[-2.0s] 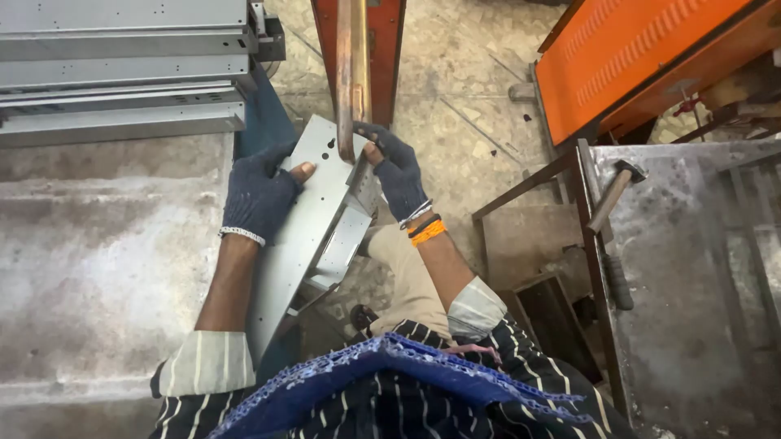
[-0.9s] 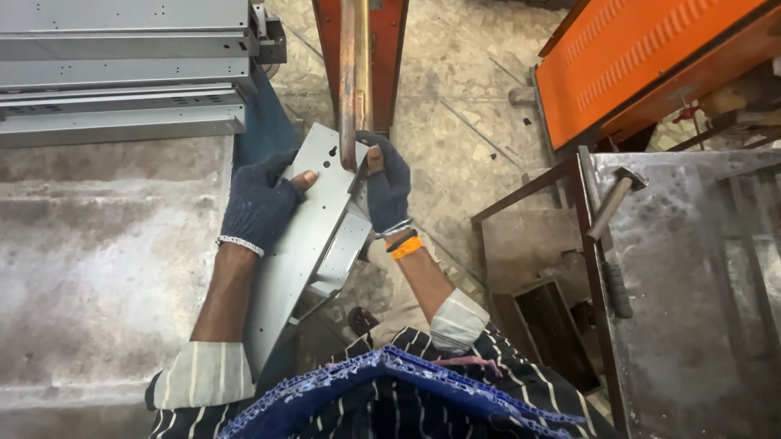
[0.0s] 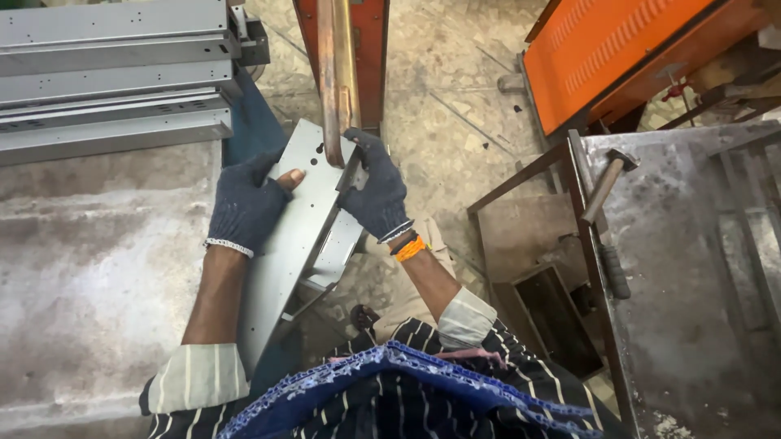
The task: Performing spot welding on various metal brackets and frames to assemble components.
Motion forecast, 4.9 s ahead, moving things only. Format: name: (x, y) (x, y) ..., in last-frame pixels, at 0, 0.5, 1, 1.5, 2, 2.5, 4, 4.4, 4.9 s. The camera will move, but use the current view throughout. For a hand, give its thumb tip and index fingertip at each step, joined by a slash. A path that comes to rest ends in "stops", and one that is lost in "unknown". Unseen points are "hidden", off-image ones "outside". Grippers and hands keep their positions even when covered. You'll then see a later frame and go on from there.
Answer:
grey sheet-metal frame: (297, 240) (293, 239) (285, 233) (270, 246) (252, 222) (249, 221) (414, 308) (452, 272) (542, 278)
small flat metal strip: (348, 172) (348, 177) (349, 165) (346, 183) (336, 178) (337, 187) (421, 215) (482, 174) (508, 130)
left hand: (301, 175)/(293, 154) (297, 175)/(287, 150) (300, 164)/(288, 141) (295, 173)/(285, 151) (294, 151)/(264, 129) (295, 149)/(273, 141) (430, 217)/(418, 208) (489, 189)/(473, 204) (513, 143)/(511, 146)
right hand: (329, 184)/(351, 134) (329, 189)/(351, 138) (330, 178)/(354, 129) (327, 188)/(353, 142) (327, 201)/(353, 143) (342, 208)/(357, 154) (446, 206)/(444, 201) (516, 267)/(504, 243) (529, 276)/(557, 272)

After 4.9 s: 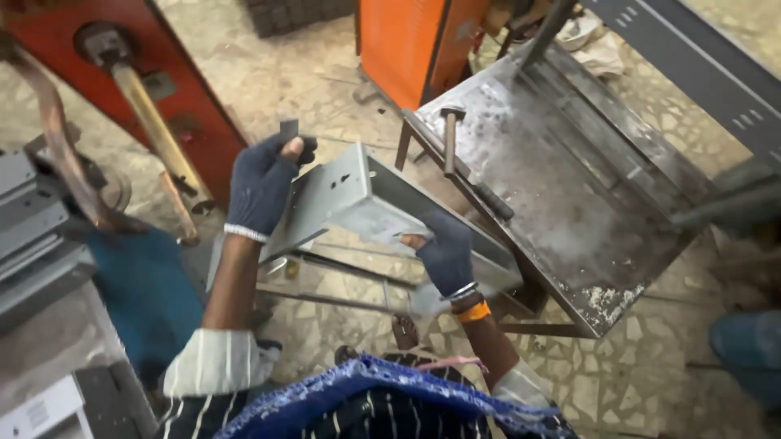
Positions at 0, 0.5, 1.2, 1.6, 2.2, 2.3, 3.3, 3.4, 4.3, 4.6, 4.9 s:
grey sheet-metal frame: (360, 244) (472, 164) (622, 93) (640, 82) (653, 78) (623, 73) (623, 73) (623, 73) (623, 73) (623, 73) hidden
long flat hand file: (460, 171) (460, 171) (460, 171) (460, 171) (460, 171) (460, 171) (447, 155) (444, 157) (220, 213) (136, 278) (186, 220)
small flat metal strip: (289, 134) (324, 101) (419, 103) (433, 102) (437, 123) (425, 134) (346, 192) (325, 211) (102, 285) outside (73, 295)
left hand: (297, 143)/(307, 144) (340, 111)/(354, 105) (426, 109)/(438, 119) (440, 111)/(447, 120) (441, 124)/(446, 135) (432, 135)/(437, 137) (355, 191)/(360, 189) (334, 205)/(340, 206) (108, 261)/(132, 266) (11, 328)/(50, 336) (79, 270)/(100, 284)
right hand: (402, 238)/(423, 222) (500, 159)/(537, 169) (540, 41)/(559, 40) (558, 47)/(566, 23) (563, 36)/outside (522, 60)/(541, 24) (458, 181)/(462, 164) (455, 182)/(456, 162) (300, 186)/(263, 166) (229, 242)/(190, 228) (266, 191)/(231, 172)

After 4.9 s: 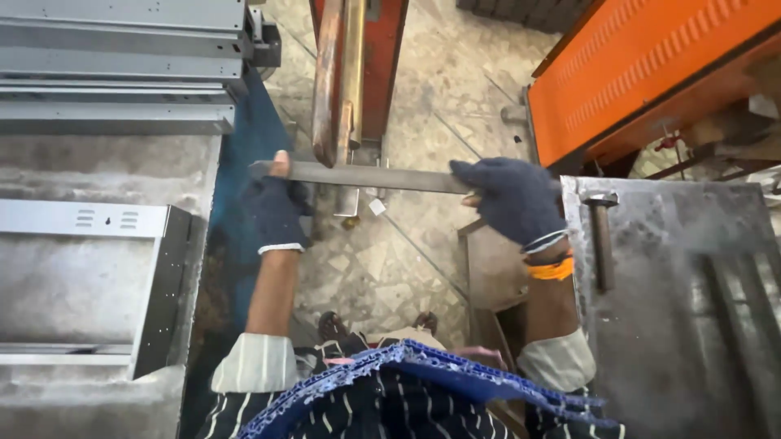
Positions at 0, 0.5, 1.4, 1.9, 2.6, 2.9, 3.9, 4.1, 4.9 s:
long flat hand file: (390, 178) (390, 180) (300, 171) (282, 147) (367, 154) (296, 171) (523, 212) (579, 219) (593, 249)
small flat metal strip: (262, 169) (264, 171) (167, 163) (157, 165) (138, 167) (129, 168) (409, 216) (457, 212) (435, 201)
left hand: (280, 153)/(284, 173) (277, 157)/(279, 175) (176, 146)/(199, 169) unknown
right hand: (465, 199)/(453, 165) (471, 192)/(457, 166) (400, 177)/(372, 159) (388, 158)/(386, 128) (441, 176)/(465, 137) (406, 174)/(408, 154) (539, 259)/(551, 247) (581, 258)/(599, 251) (537, 225)/(551, 211)

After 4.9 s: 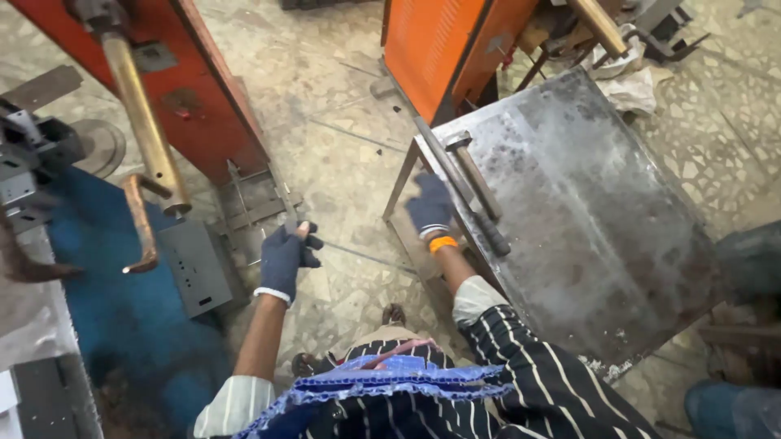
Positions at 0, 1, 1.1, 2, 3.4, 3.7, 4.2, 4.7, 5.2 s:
grey sheet-metal frame: (37, 400) outside outside outside outside outside outside outside hidden
small flat metal strip: (292, 227) hidden hidden hidden (212, 319) (232, 295) (119, 312) (113, 304) (135, 283)
left hand: (305, 226)/(313, 228) (95, 386)/(87, 401) (106, 377)/(95, 392) (351, 260)/(345, 266) (219, 309)/(249, 313) (245, 295)/(259, 303) (137, 311)/(148, 293) (119, 306)/(103, 291) (129, 272)/(112, 254)
right hand: (411, 197)/(416, 179) (174, 340)/(169, 326) (178, 335)/(175, 319) (368, 246)/(351, 243) (230, 250)/(228, 247) (239, 295)/(214, 233) (226, 327)/(193, 246) (235, 321)/(191, 248) (236, 323)/(191, 248)

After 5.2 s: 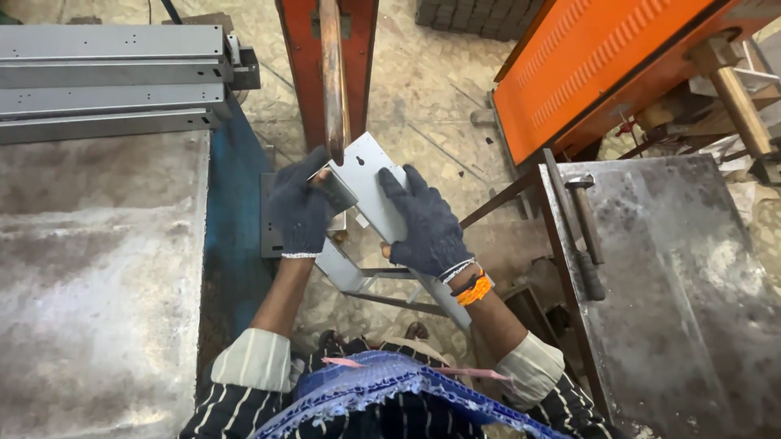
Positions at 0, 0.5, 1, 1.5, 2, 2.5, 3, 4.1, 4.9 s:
grey sheet-metal frame: (384, 232) (396, 236) (392, 241) (400, 237) (410, 234) (413, 236) (418, 237) (415, 236) (415, 245)
small flat metal strip: (327, 184) (342, 197) (343, 203) (346, 204) (348, 205) (345, 198) (344, 194) (337, 189) (344, 195)
left hand: (326, 173)/(323, 152) (336, 164)/(332, 143) (338, 168)/(339, 155) (339, 171)/(341, 157) (341, 173)/(341, 165) (378, 220)/(335, 162) (373, 194)/(335, 167) (374, 193)/(335, 162) (364, 191)/(336, 168)
right hand: (387, 250)/(384, 171) (390, 254)/(384, 172) (378, 250)/(381, 176) (384, 246)/(383, 171) (391, 245)/(385, 170) (392, 247)/(384, 171) (391, 247)/(384, 173) (382, 248)/(378, 173) (373, 241)/(382, 162)

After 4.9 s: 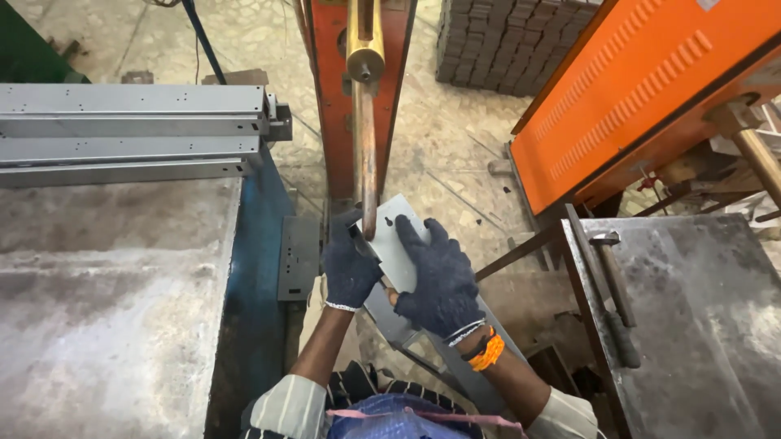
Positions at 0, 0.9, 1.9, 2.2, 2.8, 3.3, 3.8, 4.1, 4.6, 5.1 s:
grey sheet-metal frame: (433, 299) (431, 301) (436, 300) (436, 300) (439, 302) (451, 278) (461, 270) (458, 265) (458, 259) (453, 270)
small flat metal strip: (364, 244) (366, 238) (367, 240) (365, 239) (371, 245) (377, 249) stops
left hand: (383, 241)/(357, 217) (393, 243)/(360, 214) (389, 236)/(361, 212) (391, 239)/(360, 214) (390, 243)/(363, 216) (396, 258)/(363, 216) (406, 256)/(363, 222) stops
right hand: (391, 293)/(404, 216) (392, 296)/(401, 215) (394, 294)/(399, 218) (393, 294)/(400, 218) (395, 293)/(400, 219) (416, 279)/(405, 215) (424, 279)/(402, 217) (426, 277)/(402, 215) (429, 278)/(399, 215) (420, 280)/(404, 217)

